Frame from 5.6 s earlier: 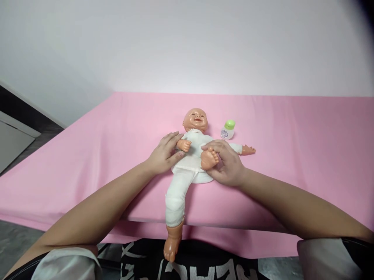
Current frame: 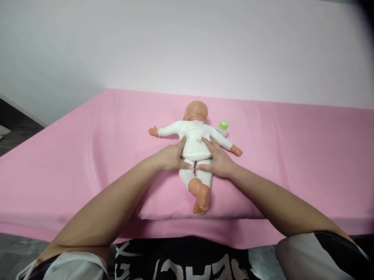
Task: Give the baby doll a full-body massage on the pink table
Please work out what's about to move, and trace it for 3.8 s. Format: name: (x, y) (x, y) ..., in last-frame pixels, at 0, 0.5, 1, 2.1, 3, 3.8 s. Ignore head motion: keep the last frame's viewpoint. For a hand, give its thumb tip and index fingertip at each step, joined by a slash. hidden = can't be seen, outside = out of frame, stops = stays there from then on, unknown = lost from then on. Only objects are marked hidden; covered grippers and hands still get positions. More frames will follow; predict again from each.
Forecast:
baby doll in white outfit: (196, 145) (196, 145) (196, 146) (197, 153) (197, 156) (196, 157)
left hand: (191, 168)/(186, 135) (190, 169)/(185, 136) (199, 163)/(193, 156) (196, 160)/(191, 159) (195, 163)/(197, 163) (194, 159)/(197, 155)
right hand: (197, 168)/(202, 139) (199, 166)/(203, 139) (203, 160)/(206, 154) (206, 160)/(204, 160) (200, 162)/(200, 163) (200, 162)/(198, 153)

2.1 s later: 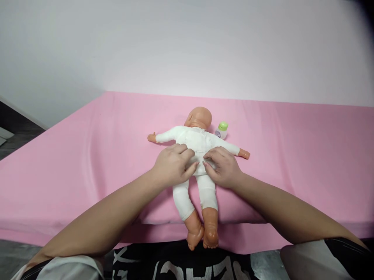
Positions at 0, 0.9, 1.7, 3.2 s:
left hand: (196, 162)/(190, 161) (195, 166)/(197, 165) (194, 161)/(196, 156) (195, 162)/(198, 144)
right hand: (206, 162)/(204, 162) (200, 164)/(200, 165) (200, 164)/(198, 155) (198, 163)/(198, 144)

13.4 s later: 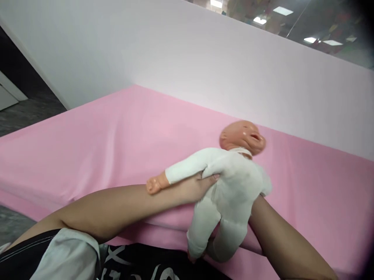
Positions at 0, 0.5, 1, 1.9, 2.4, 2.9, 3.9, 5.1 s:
baby doll in white outfit: hidden (220, 183) (213, 172) (210, 171) (205, 171) (205, 179) stops

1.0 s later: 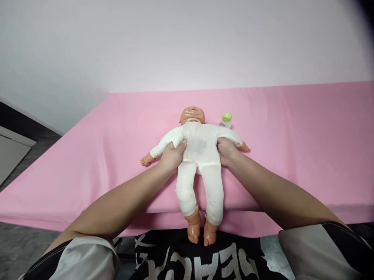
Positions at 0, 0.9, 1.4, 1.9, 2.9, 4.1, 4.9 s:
baby doll in white outfit: (200, 152) (196, 152) (198, 153) (198, 161) stops
left hand: (189, 140)/(187, 141) (186, 127)/(180, 125) (193, 109)/(189, 105) (194, 117)/(190, 110) (190, 117)/(189, 111) (188, 115)/(189, 111) (191, 115)/(189, 110)

